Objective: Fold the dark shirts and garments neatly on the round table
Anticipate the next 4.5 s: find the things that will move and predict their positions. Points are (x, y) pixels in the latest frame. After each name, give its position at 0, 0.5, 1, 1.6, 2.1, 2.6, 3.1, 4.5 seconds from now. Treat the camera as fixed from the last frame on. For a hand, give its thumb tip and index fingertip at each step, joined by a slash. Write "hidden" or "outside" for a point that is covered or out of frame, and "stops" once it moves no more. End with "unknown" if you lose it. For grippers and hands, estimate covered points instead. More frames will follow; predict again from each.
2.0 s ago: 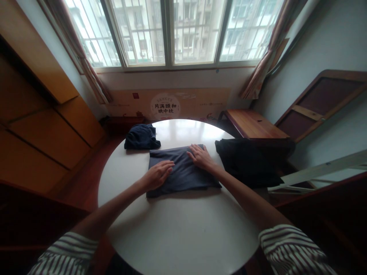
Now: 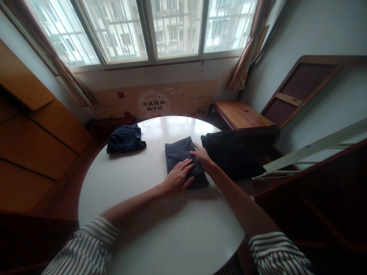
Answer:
left hand: (194, 178)/(196, 166) (189, 180)/(194, 182) (171, 145)/(171, 145) (173, 141)/(171, 144) (174, 139)/(174, 143) (175, 139)/(175, 142) (177, 140)/(176, 144) (199, 188)/(199, 177)
right hand: (189, 150)/(187, 142) (193, 150)/(192, 139) (174, 187)/(178, 179) (176, 181)/(177, 177) (179, 181)/(181, 183) (181, 183)/(183, 183) (187, 153)/(192, 154) (191, 150)/(194, 149)

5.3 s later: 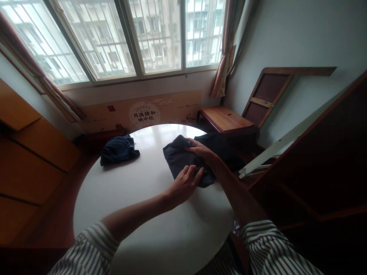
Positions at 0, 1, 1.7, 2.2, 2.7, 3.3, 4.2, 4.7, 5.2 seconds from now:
dark gray folded garment: (188, 161) (214, 149) stops
navy short-sleeved button-up shirt: (119, 150) (119, 150) (142, 156) (157, 161) (167, 164) (168, 182) (157, 169) (156, 173) (154, 172)
left hand: (196, 180)/(205, 169) (234, 175)/(230, 157) unknown
right hand: (184, 149)/(181, 141) (201, 137)/(201, 131) (181, 166)/(178, 162) (180, 174)/(176, 159) (178, 146)/(171, 152) (165, 179)/(157, 163) (203, 148)/(202, 144) (179, 172)/(181, 162) (194, 152)/(195, 153)

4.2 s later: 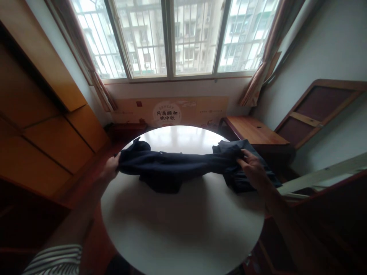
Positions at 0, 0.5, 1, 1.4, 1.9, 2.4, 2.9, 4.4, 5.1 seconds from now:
navy short-sleeved button-up shirt: (175, 167) (172, 172) (170, 171) (175, 199) (175, 196) (165, 144) (163, 151) (180, 165) (167, 171)
right hand: (231, 157)/(230, 153) (199, 175)/(201, 166) (223, 159)/(223, 160) (200, 189)/(201, 178) (210, 185)/(203, 180) (200, 109)/(200, 108) (179, 177)/(176, 168) (213, 177)/(205, 176) (205, 200)/(199, 191)

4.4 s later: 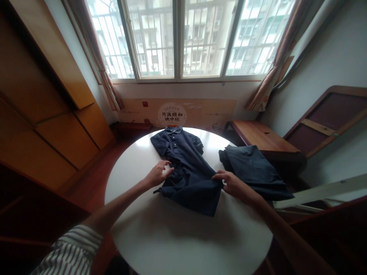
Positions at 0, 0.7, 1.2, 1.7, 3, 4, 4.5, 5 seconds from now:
navy short-sleeved button-up shirt: (185, 168) (172, 174) (168, 179) (174, 192) (174, 192) (175, 189) stops
left hand: (173, 169)/(173, 164) (144, 167)/(145, 169) (126, 184)/(125, 182) (140, 175)/(141, 174) (161, 152)/(158, 146) (163, 145)/(160, 140) unknown
right hand: (219, 183)/(211, 181) (211, 207)/(204, 196) (222, 203)/(219, 209) (208, 204)/(201, 206) (189, 153)/(189, 146) (188, 138)/(191, 136) (190, 134)/(190, 133) (184, 151)/(186, 146)

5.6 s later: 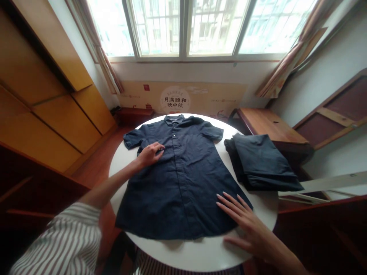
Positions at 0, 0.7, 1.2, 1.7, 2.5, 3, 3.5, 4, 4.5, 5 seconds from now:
left hand: (163, 152)/(166, 150) (117, 223)/(131, 221) (126, 149)/(126, 149) (132, 125)/(133, 125) (155, 143)/(154, 140) (155, 143)/(154, 140) (155, 143)/(154, 140) (153, 140)/(153, 141) (149, 128)/(150, 128) (155, 120)/(156, 118)
right hand: (225, 234)/(216, 202) (249, 236)/(231, 225) (188, 213)/(186, 211) (164, 201)/(157, 185) (175, 169)/(172, 162) unknown

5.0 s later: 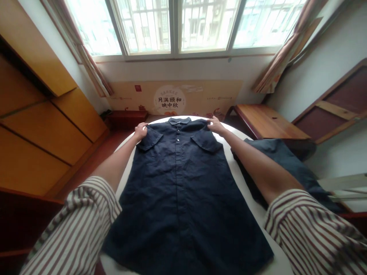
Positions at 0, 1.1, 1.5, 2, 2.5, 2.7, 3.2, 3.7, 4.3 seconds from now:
navy short-sleeved button-up shirt: (178, 182) (180, 191) (180, 193) (181, 192) (182, 204) (182, 204) (180, 187) (179, 185) (180, 189)
left hand: (149, 127)/(150, 125) (104, 244)/(121, 233) (96, 245)/(115, 235) (88, 264)/(104, 257) (125, 224)/(127, 225) (158, 158)/(159, 158) (158, 139)/(156, 134) stops
right hand: (205, 128)/(203, 124) (275, 253)/(259, 242) (285, 259)/(266, 251) outside/(272, 269) (244, 232)/(235, 222) (197, 168)/(194, 164) (191, 130)/(191, 126) (187, 130)/(191, 126) (194, 135)/(192, 130)

